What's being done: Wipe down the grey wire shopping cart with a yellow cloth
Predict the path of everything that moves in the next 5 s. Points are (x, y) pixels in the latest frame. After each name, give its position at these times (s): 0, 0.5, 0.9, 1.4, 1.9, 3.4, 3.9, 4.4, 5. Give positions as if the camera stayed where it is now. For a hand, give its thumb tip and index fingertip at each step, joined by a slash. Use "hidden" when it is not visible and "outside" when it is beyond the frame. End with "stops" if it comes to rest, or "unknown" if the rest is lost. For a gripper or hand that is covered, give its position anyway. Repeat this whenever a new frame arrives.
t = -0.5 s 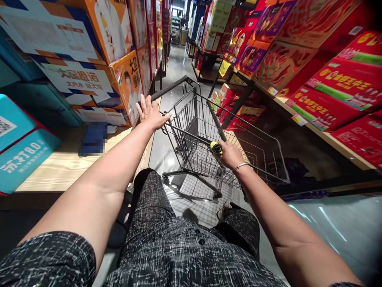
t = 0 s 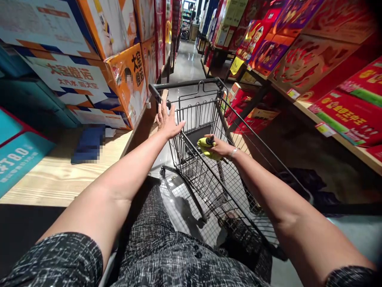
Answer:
grey wire shopping cart: (221, 163) (212, 158) (213, 156) (211, 157) (213, 155) (218, 154) (222, 158) (222, 155) (223, 153)
yellow cloth: (207, 147) (184, 104) (188, 152) (198, 106) (209, 127) (190, 166) (190, 144) (194, 161) (198, 174)
left hand: (183, 125)/(176, 105) (178, 124)/(178, 106) (178, 126)/(179, 106) (178, 126)/(180, 108) (178, 126)/(180, 108) (192, 120)/(188, 116) (187, 122)/(190, 112) (189, 119)/(189, 114) (191, 117)/(187, 117)
right hand: (205, 150)/(202, 139) (187, 109)/(184, 98) (187, 158)/(183, 159) (196, 111)/(196, 105) (211, 130)/(209, 127) (193, 168)/(189, 163) (186, 149)/(185, 136) unknown

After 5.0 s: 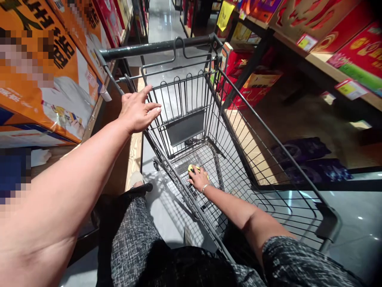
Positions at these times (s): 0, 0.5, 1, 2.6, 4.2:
grey wire shopping cart: (218, 151) (211, 153) (208, 157) (213, 154) (213, 153)
yellow cloth: (193, 170) (227, 139) (230, 145) (206, 180) hidden
left hand: (163, 107)/(160, 107) (164, 110)/(163, 109) (164, 110)/(162, 105) (187, 128)/(186, 128) (189, 120)/(193, 126)
right hand: (188, 179)/(188, 174) (226, 147)/(220, 147) (226, 152)/(222, 152) (212, 193)/(203, 180) unknown

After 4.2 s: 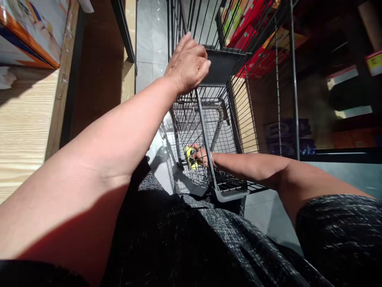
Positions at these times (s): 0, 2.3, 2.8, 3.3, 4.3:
grey wire shopping cart: (227, 112) (217, 118) (225, 114) (226, 108) (245, 101)
yellow cloth: hidden hidden (237, 174) (244, 171) (262, 166)
left hand: (211, 62)/(210, 76) (202, 85)/(200, 89) (206, 86)/(203, 100) (219, 94)/(207, 105) (236, 112)/(217, 118)

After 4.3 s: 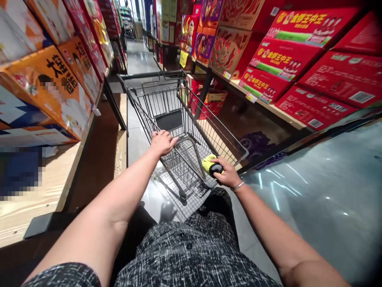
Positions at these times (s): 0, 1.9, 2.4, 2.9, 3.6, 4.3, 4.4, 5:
grey wire shopping cart: (185, 132) (191, 144) (189, 135) stops
yellow cloth: (210, 164) (180, 125) (151, 130) (151, 124) (153, 124) (153, 127) (152, 127) (151, 124)
left hand: (177, 138)/(172, 144) (140, 153)/(132, 140) (155, 122)/(146, 123) unknown
right hand: (214, 172)/(209, 162) (184, 121)/(185, 115) (157, 110)/(141, 120) (147, 135)/(148, 123) (150, 120)/(149, 122) (151, 120)/(157, 115) (149, 124)/(150, 119) (160, 110)/(149, 112)

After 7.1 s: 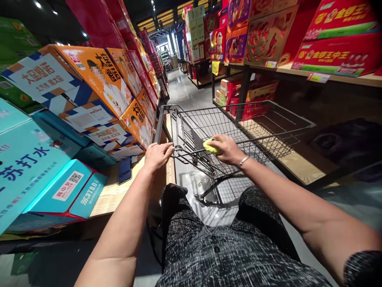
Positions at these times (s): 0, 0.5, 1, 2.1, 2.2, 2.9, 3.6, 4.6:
grey wire shopping cart: (227, 137) (229, 136) (226, 140) (229, 138) (229, 137) (227, 138) (219, 139) (218, 136)
yellow cloth: (210, 146) (221, 139) (207, 169) (229, 170) (228, 168) (216, 159) (277, 130) (264, 133)
left hand: (173, 146)/(174, 144) (187, 156)/(188, 146) (182, 155)/(183, 151) (204, 157)/(197, 152) (204, 157)/(197, 152) (203, 155)/(203, 145) (203, 153)/(200, 147) (202, 149)/(198, 147)
right hand: (217, 151)/(207, 143) (223, 147)/(219, 137) (206, 176)/(203, 176) (228, 174)/(224, 175) (228, 173)/(224, 175) (218, 163)/(210, 163) (276, 140)/(272, 129) (262, 143)/(258, 128)

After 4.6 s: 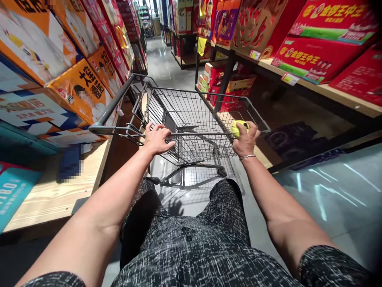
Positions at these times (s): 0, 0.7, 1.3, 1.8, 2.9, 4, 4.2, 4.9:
grey wire shopping cart: (194, 128) (189, 128) (191, 128) (188, 127) (188, 123) (196, 116) (199, 115) (208, 119)
yellow cloth: (238, 128) (211, 160) (230, 137) (220, 150) (238, 124) (237, 126) (236, 128) (243, 140)
left hand: (175, 142)/(171, 138) (176, 135)/(170, 136) (178, 136)/(172, 136) (178, 138)/(171, 136) (180, 136)/(176, 130) (179, 110)/(181, 113) (187, 118)/(189, 113) (219, 127)/(215, 129)
right hand: (235, 139)/(233, 123) (209, 166)/(203, 164) (228, 147)/(221, 144) (226, 156)/(219, 154) (242, 130)/(237, 123) (237, 132)/(236, 124) (236, 134)/(234, 125) (246, 153)/(243, 136)

